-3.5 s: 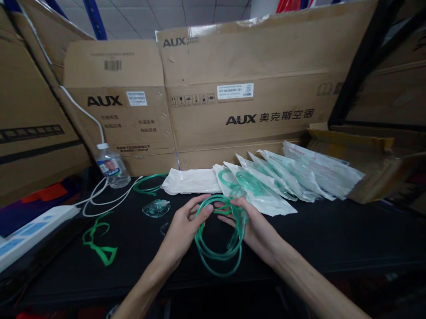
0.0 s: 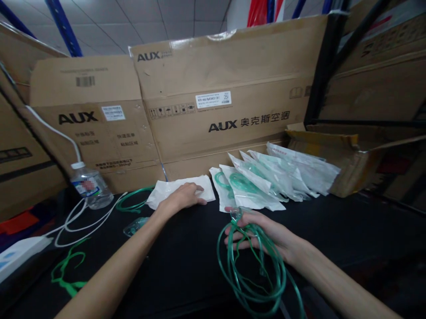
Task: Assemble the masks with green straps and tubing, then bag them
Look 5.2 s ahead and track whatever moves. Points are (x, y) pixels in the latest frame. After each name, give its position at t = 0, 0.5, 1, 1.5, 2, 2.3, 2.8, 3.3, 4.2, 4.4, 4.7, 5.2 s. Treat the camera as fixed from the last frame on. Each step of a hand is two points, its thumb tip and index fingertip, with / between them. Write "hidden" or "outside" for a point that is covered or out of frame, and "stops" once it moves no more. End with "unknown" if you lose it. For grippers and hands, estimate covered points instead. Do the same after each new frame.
oxygen mask with coiled green tubing: (253, 261) (258, 270) (270, 292) (247, 292) (240, 294) (237, 294) (235, 290) (225, 283) (219, 291) stops
white and clear packaging pouch: (180, 190) (181, 174) (193, 220) (185, 216) (184, 216) (183, 215) (188, 215) (176, 231) (181, 220) (179, 212) (194, 205) (192, 211)
left hand: (206, 200)/(203, 191) (180, 184)/(184, 176) (182, 247)/(193, 233) (200, 248)/(201, 228) (200, 240)/(202, 233) (201, 237)/(201, 239) (199, 235)/(204, 231) (202, 242)/(206, 241) (208, 230)/(210, 223) (208, 228)/(210, 224) (213, 230)/(215, 230) (212, 227)/(214, 231)
right hand: (237, 224)/(228, 214) (239, 235)/(224, 222) (260, 269)/(235, 243) (230, 269)/(212, 244) (220, 263)/(205, 234) (220, 261)/(202, 248) (219, 245)/(215, 225) (221, 233)/(226, 219) (210, 239)/(207, 230) (209, 239)/(208, 225) (210, 232)/(210, 225) (222, 228)/(213, 228)

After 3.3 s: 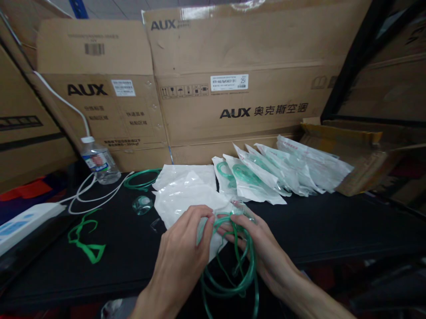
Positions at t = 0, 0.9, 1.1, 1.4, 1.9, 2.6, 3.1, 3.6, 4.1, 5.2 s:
oxygen mask with coiled green tubing: (230, 257) (226, 263) (227, 263) (225, 263) (225, 262) (228, 244) (204, 209) (202, 209) (204, 223) (197, 212)
white and clear packaging pouch: (190, 206) (191, 198) (192, 190) (209, 184) (207, 189) (191, 190) (194, 194) (185, 196) (166, 204) (170, 211)
left hand: (211, 220)/(214, 219) (214, 211)/(217, 205) (216, 208)/(218, 205) (222, 211)/(224, 211) (220, 208)/(221, 212) (220, 211)/(222, 216) (222, 218)/(227, 219) (222, 219)/(227, 220) (216, 213)/(221, 215) (222, 222)/(227, 222)
right hand: (229, 214)/(233, 203) (220, 218)/(215, 210) (218, 217)/(216, 206) (219, 212)/(218, 206) (232, 209)/(222, 209) (225, 217)/(213, 212) (222, 214)/(218, 214) (224, 223)/(218, 214) (215, 242)/(210, 216) (215, 227)/(210, 219)

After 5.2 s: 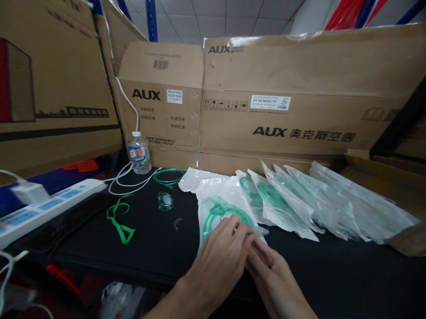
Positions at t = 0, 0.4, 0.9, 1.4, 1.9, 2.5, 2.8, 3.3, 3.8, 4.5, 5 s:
oxygen mask with coiled green tubing: (225, 222) (224, 223) (235, 219) (229, 227) (223, 234) (225, 238) (228, 239) (231, 246) (248, 213) (339, 181) hidden
white and clear packaging pouch: (225, 215) (228, 224) (240, 225) (235, 244) (226, 247) (227, 253) (228, 254) (233, 246) (253, 224) (340, 179) (332, 198)
left hand: (249, 240)/(252, 241) (258, 264)/(263, 266) (264, 279)/(265, 277) (209, 307)/(239, 263) (177, 291)/(226, 278) (195, 318)/(228, 288) (201, 265)/(204, 230) unknown
right hand: (246, 243)/(236, 233) (246, 242)/(238, 232) (244, 249)/(232, 242) (300, 318)/(287, 271) (274, 309)/(258, 280) (271, 318)/(254, 291) (271, 310)/(247, 288) (258, 288)/(248, 270) (294, 261)/(270, 251) (346, 182)/(349, 196) (349, 202)/(357, 176)

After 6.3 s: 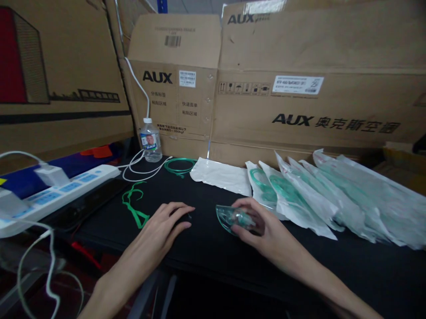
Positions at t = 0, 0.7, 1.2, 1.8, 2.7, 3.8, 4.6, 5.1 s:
clear green oxygen mask: (234, 220) (235, 240) (237, 244) (236, 243) (235, 241) (233, 244) (234, 245) (225, 239)
small metal nose clip: (189, 216) (217, 233) (221, 238) (221, 237) (220, 238) (219, 241) (218, 242) (215, 232)
left hand: (188, 222)/(194, 211) (222, 243)/(224, 230) (224, 247)/(227, 234) (222, 245)/(230, 230) (222, 245)/(233, 233) (223, 250)/(231, 230) (221, 251)/(229, 237) (214, 236)/(225, 221)
right hand: (231, 226)/(232, 211) (238, 250)/(231, 235) (237, 254)/(231, 241) (237, 250)/(231, 240) (237, 248)/(228, 233) (238, 254)/(228, 229) (239, 248)/(232, 228) (230, 242)/(219, 235)

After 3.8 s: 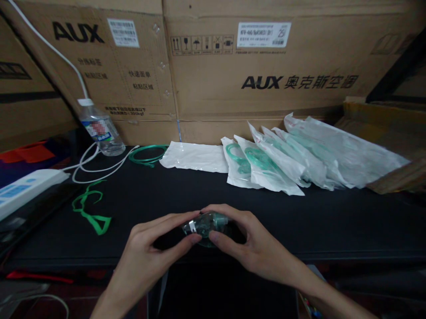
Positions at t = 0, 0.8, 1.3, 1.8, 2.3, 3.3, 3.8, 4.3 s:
clear green oxygen mask: (207, 227) (208, 228) (196, 225) (196, 208) (198, 213) (200, 208) (196, 207) (194, 210)
small metal nose clip: (192, 227) (192, 228) (186, 220) (190, 202) (195, 206) (198, 208) (194, 209) (193, 213)
left hand: (196, 236)/(202, 215) (194, 237)/(200, 222) (183, 225)/(191, 208) (188, 209)/(189, 200) (190, 209)/(190, 201) (194, 213)/(193, 209) (190, 212)/(190, 208) (189, 215)/(187, 210)
right hand: (209, 237)/(198, 214) (209, 232)/(203, 212) (195, 230)/(187, 224) (186, 221)/(195, 206) (200, 213)/(199, 208) (204, 216)/(200, 211) (200, 217)/(192, 208) (198, 217)/(194, 208)

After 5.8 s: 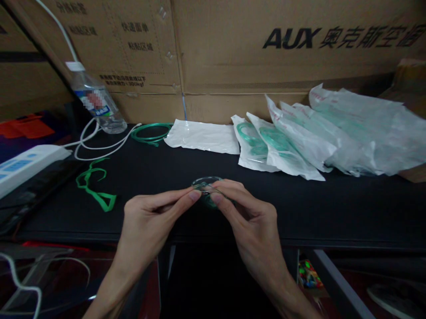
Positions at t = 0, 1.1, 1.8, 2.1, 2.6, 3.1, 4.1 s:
clear green oxygen mask: (207, 190) (214, 209) (215, 194) (230, 190) (230, 195) (237, 215) (240, 158)
green elastic strap: (95, 187) (95, 187) (95, 187) (95, 187) (149, 183) (199, 182) (221, 184)
small metal nose clip: (206, 189) (208, 202) (202, 184) (219, 185) (220, 191) (224, 211) (233, 146)
left hand: (198, 195)/(197, 188) (202, 202)/(203, 194) (209, 188)/(210, 195) (178, 196)/(184, 197) (179, 210)/(178, 194) (183, 170)/(183, 170) (221, 158)/(221, 159)
right hand: (213, 196)/(205, 186) (217, 193)/(211, 208) (208, 210)/(203, 178) (216, 200)/(214, 180) (217, 204)/(215, 186) (222, 228)/(218, 205) (242, 155)/(229, 148)

